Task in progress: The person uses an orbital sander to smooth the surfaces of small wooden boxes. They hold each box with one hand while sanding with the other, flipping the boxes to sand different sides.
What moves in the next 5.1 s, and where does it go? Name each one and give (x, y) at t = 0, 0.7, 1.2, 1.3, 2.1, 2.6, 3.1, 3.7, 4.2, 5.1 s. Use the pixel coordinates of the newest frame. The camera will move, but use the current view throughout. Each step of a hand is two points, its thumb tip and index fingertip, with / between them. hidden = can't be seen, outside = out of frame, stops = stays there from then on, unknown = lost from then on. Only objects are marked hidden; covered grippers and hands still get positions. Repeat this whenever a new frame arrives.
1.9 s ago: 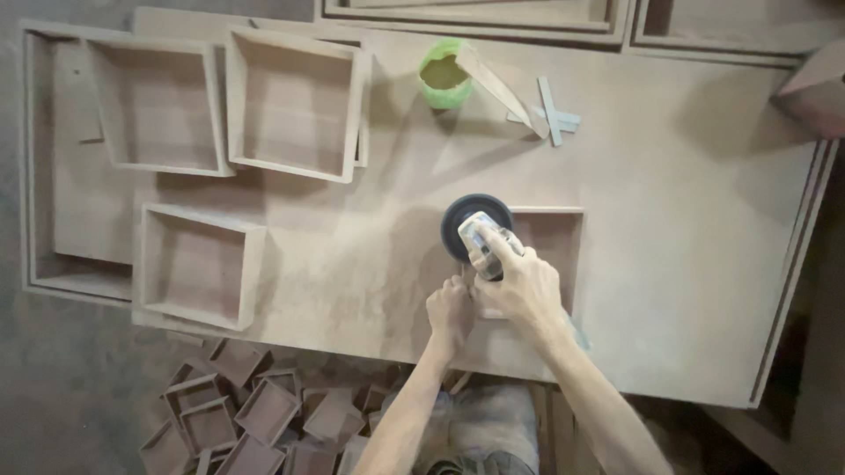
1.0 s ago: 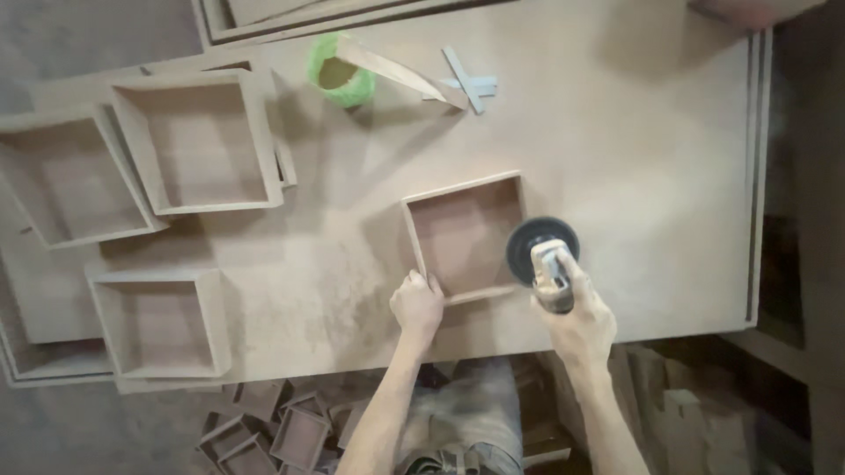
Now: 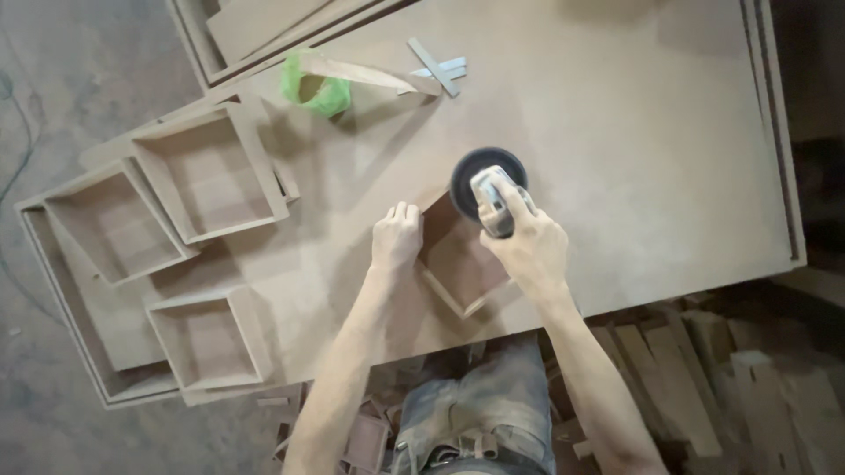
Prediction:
handheld sander with black disc: (494, 202) (598, 338) (486, 298) (463, 288) (530, 314) (625, 219) (558, 313) (447, 274) (542, 283) (653, 303)
small square wooden box: (465, 251) (478, 232) (502, 212) (501, 213) (486, 215) (486, 219) (486, 208) (500, 207) (481, 214) (475, 207)
left hand: (419, 215)/(414, 219) (421, 216)/(413, 223) (449, 181)/(447, 187) (447, 182)/(446, 189) (431, 191)/(431, 192) (433, 191)/(432, 192) (425, 206)/(428, 194) (434, 197)/(437, 193) (417, 211)/(420, 206) (529, 217)/(520, 211)
right hand: (485, 233)/(498, 179) (570, 348)/(618, 316) (479, 328)/(490, 283) (460, 315)/(461, 274) (521, 339)/(535, 294) (602, 245)/(638, 194) (537, 334)/(571, 290) (443, 301)/(445, 260) (536, 305)/(548, 265) (616, 308)/(679, 278)

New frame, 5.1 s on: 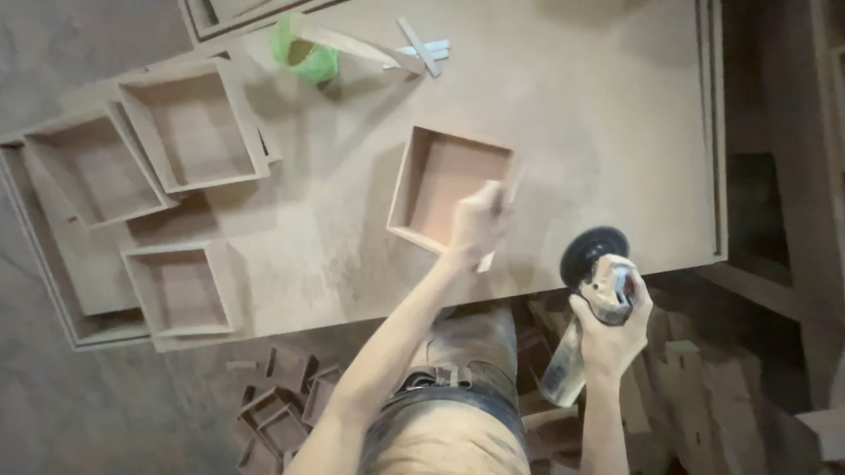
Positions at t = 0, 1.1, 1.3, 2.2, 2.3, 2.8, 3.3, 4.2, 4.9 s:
handheld sander with black disc: (603, 290) (535, 291) (534, 290) (383, 197) (383, 202) (354, 193) (446, 161) (456, 191) (504, 168)
small square wooden box: (452, 194) (399, 206) (401, 204) (417, 185) (423, 190) (434, 196) (427, 203) (444, 192) (442, 193)
left hand: (500, 207)/(492, 201) (430, 207)/(422, 174) (430, 201)/(424, 169) (398, 224)/(390, 230) (397, 224)/(390, 229) (391, 231)/(385, 232) (390, 231)/(386, 238) (390, 218)/(387, 219) (384, 218)/(383, 222)
right hand: (571, 293)/(627, 269) (512, 307)/(558, 266) (511, 307)/(556, 267) (388, 231)/(378, 176) (386, 232)/(379, 174) (359, 223)/(343, 176) (443, 188)/(444, 136) (447, 222)/(461, 172) (490, 196)/(514, 146)

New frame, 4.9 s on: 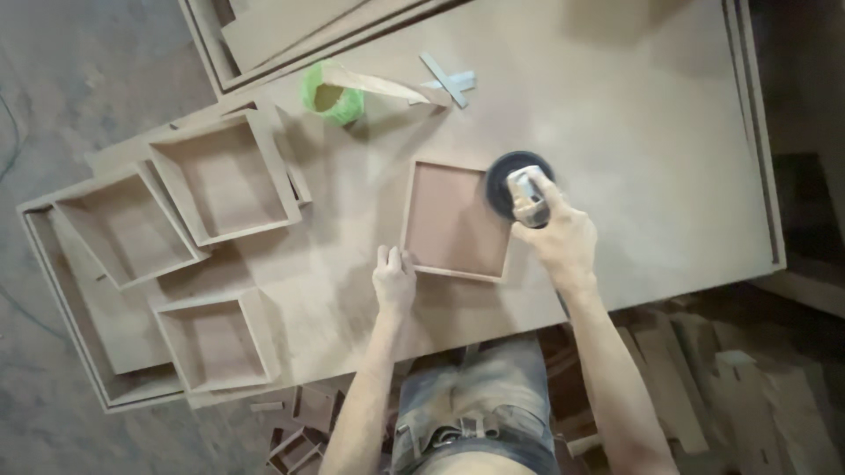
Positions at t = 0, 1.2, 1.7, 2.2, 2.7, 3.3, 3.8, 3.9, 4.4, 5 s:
handheld sander with black disc: (527, 195) (474, 308) (545, 230) (657, 247) (687, 315) (649, 254) (583, 297) (585, 301) (644, 352) (602, 326)
small square wooden box: (459, 220) (467, 206) (453, 218) (444, 231) outside hidden hidden hidden hidden hidden
small square wooden box: (218, 343) (218, 343) (218, 343) (218, 343) (218, 343) (218, 343) (253, 326) (274, 340) (419, 292) (442, 266)
left hand: (403, 251)/(402, 256) (411, 189)/(410, 197) (401, 199)/(396, 201) (403, 234)/(401, 245) outside (357, 262)/(346, 258) (324, 311)/(317, 306) (329, 312)/(324, 308) (523, 221)/(525, 206) (407, 246)/(411, 229)
right hand: (514, 226)/(535, 172) (475, 326)/(476, 295) (542, 258)/(547, 213) (632, 269)/(684, 231) (652, 308)/(707, 279) (622, 280)/(684, 242) (564, 309)/(615, 264) (558, 312)/(608, 272) (612, 354)/(692, 343) (572, 334)/(644, 303)

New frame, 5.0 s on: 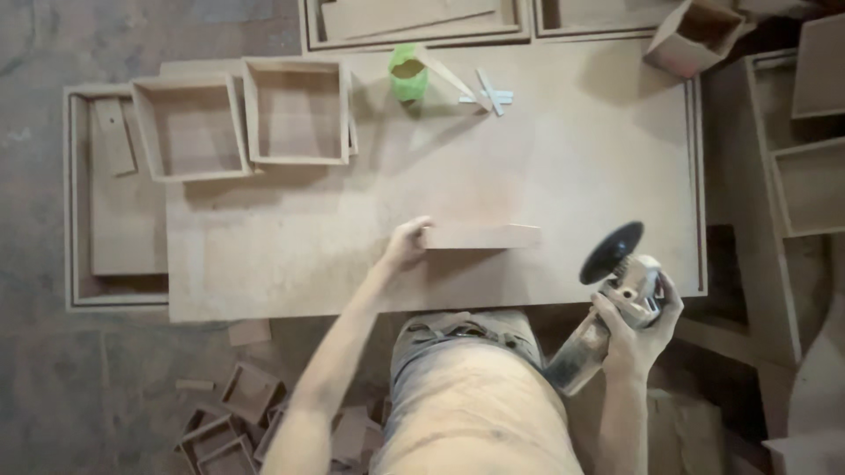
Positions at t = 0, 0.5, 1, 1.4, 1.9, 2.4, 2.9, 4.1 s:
handheld sander with black disc: (623, 293) (488, 263) (494, 264) (539, 265) (568, 280) (529, 279) (728, 358) (635, 327)
small square wooden box: (481, 240) (510, 236) (517, 231) (515, 230) (524, 236) (524, 238) (502, 232) (486, 228)
left hand: (429, 238)/(437, 224) (467, 245)/(471, 233) (463, 245)/(469, 237) (463, 257)/(466, 241) (462, 260)/(466, 245) (465, 255)/(460, 250) (472, 274)/(475, 253) (467, 257)/(468, 221)
right hand: (597, 299)/(658, 275) (490, 294)/(493, 244) (498, 295)/(501, 247) (529, 292)/(548, 247) (550, 300)/(584, 267) (521, 309)/(543, 261) (690, 360)/(758, 344) (604, 332)/(663, 304)

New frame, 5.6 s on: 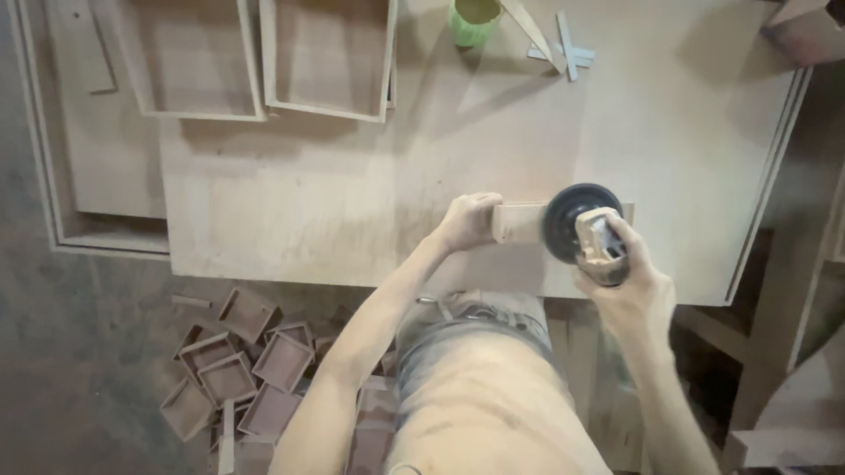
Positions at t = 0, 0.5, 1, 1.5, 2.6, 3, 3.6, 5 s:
handheld sander with black disc: (597, 241) (613, 264) (636, 274) (658, 267) (731, 366) (704, 359) (713, 374) (719, 400)
small square wooden box: (561, 223) (558, 227) (557, 230) (537, 234) (540, 192) (545, 179) (515, 201) (496, 196)
left hand: (502, 235)/(500, 210) (497, 230)/(499, 213) (491, 232)/(491, 219) (494, 237)/(489, 227) (497, 274)/(492, 272) (472, 212)/(498, 200) (472, 240)/(488, 229) (457, 206)/(443, 147)
right hand: (573, 271)/(604, 214) (591, 290)/(621, 239) (612, 302)/(646, 250) (634, 290)/(679, 251) (691, 364)/(762, 352) (666, 362)/(739, 346) (672, 380)/(755, 367) (684, 396)/(773, 383)

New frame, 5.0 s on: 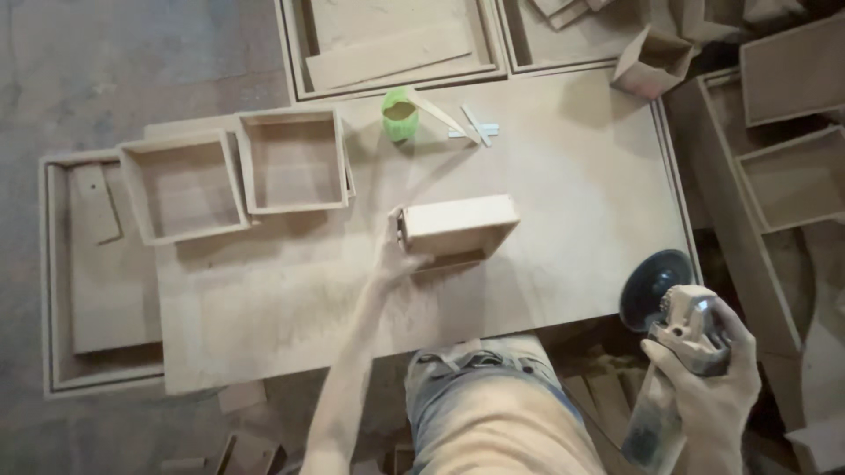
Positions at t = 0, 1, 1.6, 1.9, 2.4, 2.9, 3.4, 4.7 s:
handheld sander with black disc: (680, 330) (482, 281) (481, 280) (533, 267) (500, 290) (500, 277) (555, 252) (556, 281)
small square wooden box: (457, 231) (504, 257) (504, 253) (509, 255) (511, 255) (508, 256) (503, 262) (500, 260)
left hand: (429, 250)/(404, 205) (464, 266)/(455, 255) (465, 267)/(456, 258) (465, 270)/(456, 259) (464, 267)/(456, 259) (465, 271)/(456, 262) (469, 273)/(457, 263) (457, 265)/(452, 257)
right hand: (652, 337)/(713, 299) (489, 315)/(478, 263) (498, 317)/(478, 265) (536, 295)/(532, 242) (515, 318)/(494, 273) (508, 307)/(502, 259) (555, 280)/(558, 229) (557, 310)/(565, 259)

